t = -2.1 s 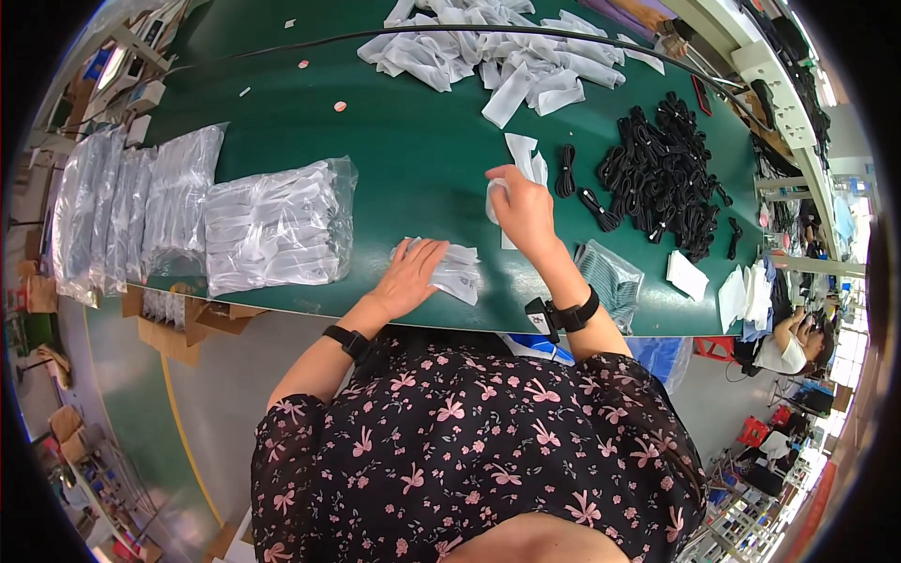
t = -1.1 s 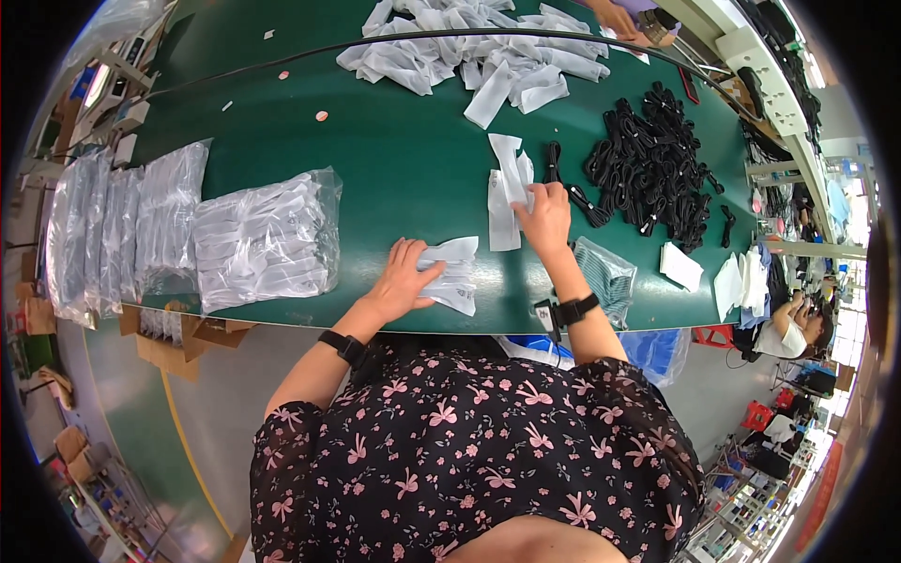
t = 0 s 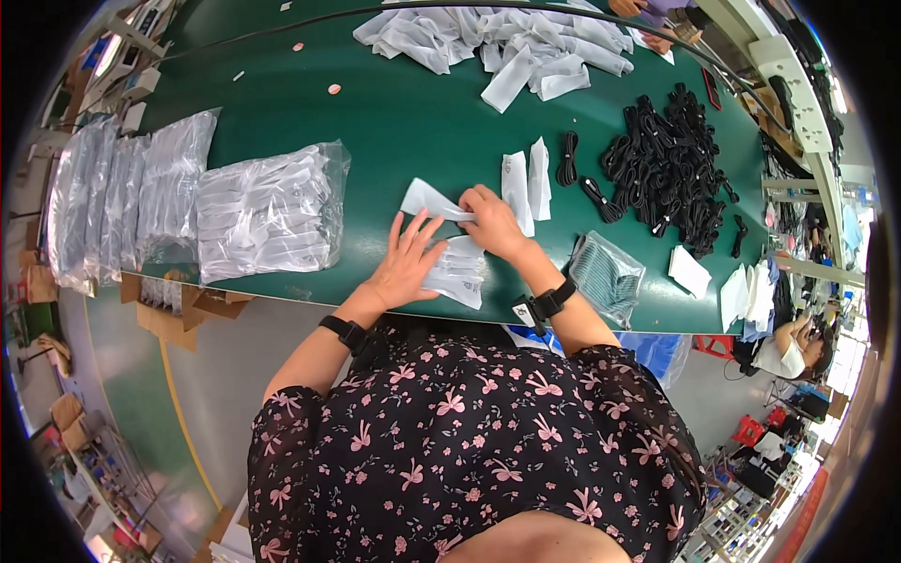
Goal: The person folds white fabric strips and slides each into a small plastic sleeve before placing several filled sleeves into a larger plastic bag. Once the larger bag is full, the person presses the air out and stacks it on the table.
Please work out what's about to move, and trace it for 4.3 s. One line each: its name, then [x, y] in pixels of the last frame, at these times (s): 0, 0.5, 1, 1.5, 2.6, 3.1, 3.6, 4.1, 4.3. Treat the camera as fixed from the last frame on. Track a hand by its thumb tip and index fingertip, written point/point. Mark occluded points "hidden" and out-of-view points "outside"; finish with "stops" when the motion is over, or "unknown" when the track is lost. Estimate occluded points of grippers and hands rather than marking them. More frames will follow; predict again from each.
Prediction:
white filled plastic sleeve: [435, 203] [442, 229] hidden hidden hidden hidden hidden hidden hidden
stack of white filled sleeves: [455, 273] [447, 258] [436, 243] [351, 227] [264, 258] hidden hidden hidden hidden
large clear bag of sleeves: [272, 213] [272, 213] [272, 213] [272, 213] [257, 222] [256, 225] [255, 230] [263, 220] [258, 225]
left hand: [433, 292]/[445, 242] [435, 286]/[443, 232] [429, 265]/[420, 219] [308, 245]/[304, 244] [326, 274]/[325, 271] [326, 282]/[323, 280] [269, 251]/[251, 228] [304, 266]/[275, 239] [316, 290]/[306, 281]
right hand: [462, 227]/[465, 209] [456, 287]/[449, 240] [454, 265]/[442, 222] [384, 226]/[358, 216] [300, 269]/[279, 234] [299, 286]/[283, 243] [300, 238]/[300, 226] [335, 262]/[337, 253] [319, 277]/[319, 271]

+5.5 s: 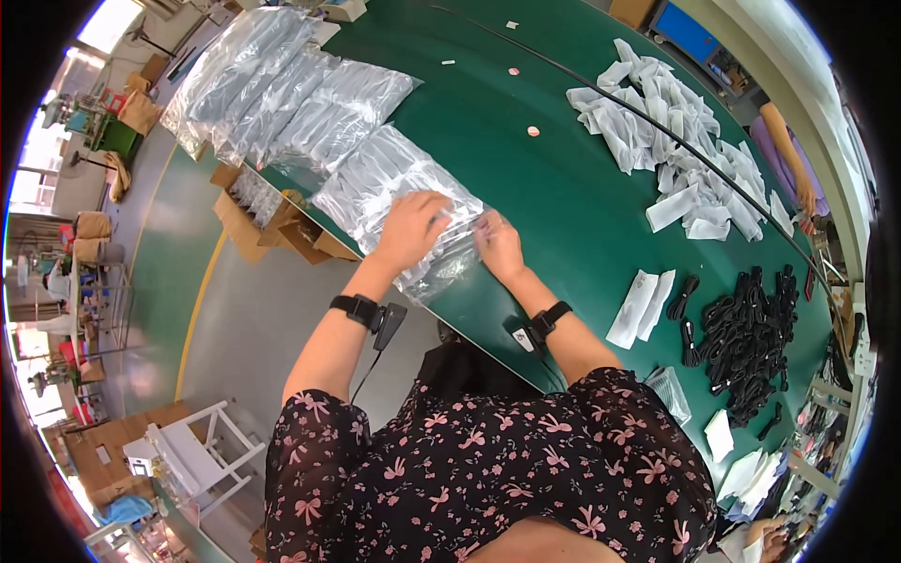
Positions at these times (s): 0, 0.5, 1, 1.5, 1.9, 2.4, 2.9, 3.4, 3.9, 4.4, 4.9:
large clear bag of sleeves: [401, 205] [397, 202] [404, 202] [401, 206] [393, 204] [409, 197] [403, 203] [407, 205] [398, 212] [422, 276] [331, 85]
left hand: [447, 226]/[452, 198] [483, 244]/[481, 208] [423, 297]/[411, 300] [425, 302]/[418, 304] [420, 283]/[407, 286] [430, 284]/[418, 277] [433, 285]/[422, 279] [426, 292]/[418, 281] [384, 296]/[391, 295] [319, 233]/[334, 245] [279, 113]/[283, 113]
right hand: [473, 230]/[476, 220] [473, 227]/[480, 225] [431, 284]/[433, 279] [414, 274]/[424, 272] [414, 263]/[428, 256] unknown

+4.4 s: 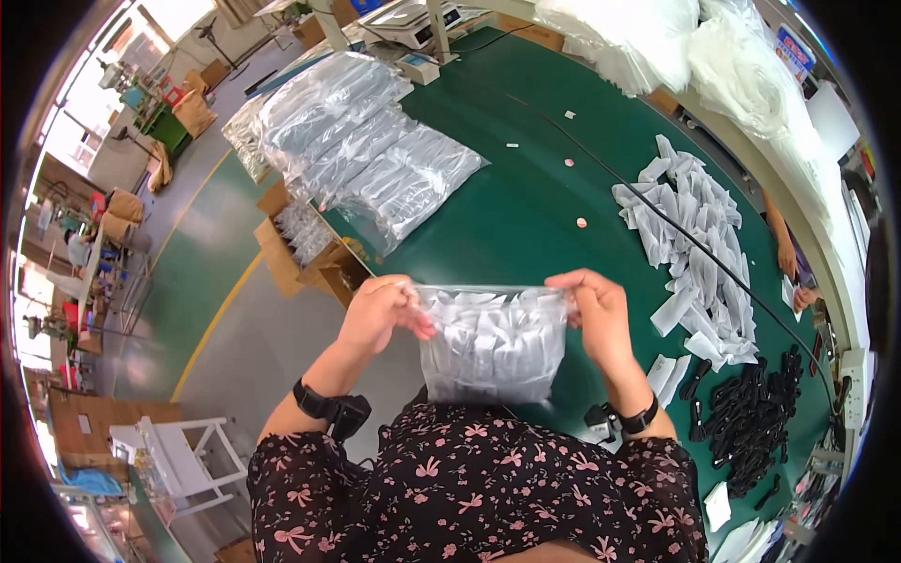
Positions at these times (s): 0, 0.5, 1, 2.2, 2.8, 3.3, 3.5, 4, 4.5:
large clear bag of sleeves: [491, 342] [413, 149] [418, 172] [412, 180] [403, 181] stops
left hand: [399, 288]/[411, 301] [354, 162]/[358, 162] [355, 190]/[356, 190] [353, 205]/[358, 203] [263, 171]/[270, 170] [267, 133]/[302, 124] [265, 129]/[300, 117] [264, 128]/[302, 113] [264, 159]/[288, 153]
right hand: [575, 293]/[549, 284] [432, 216]/[422, 205] [398, 257]/[388, 237] [397, 180]/[402, 150] [425, 60]/[429, 64] [398, 57]/[409, 78] [396, 59]/[405, 79] [348, 68]/[358, 53] [335, 87]/[336, 68]

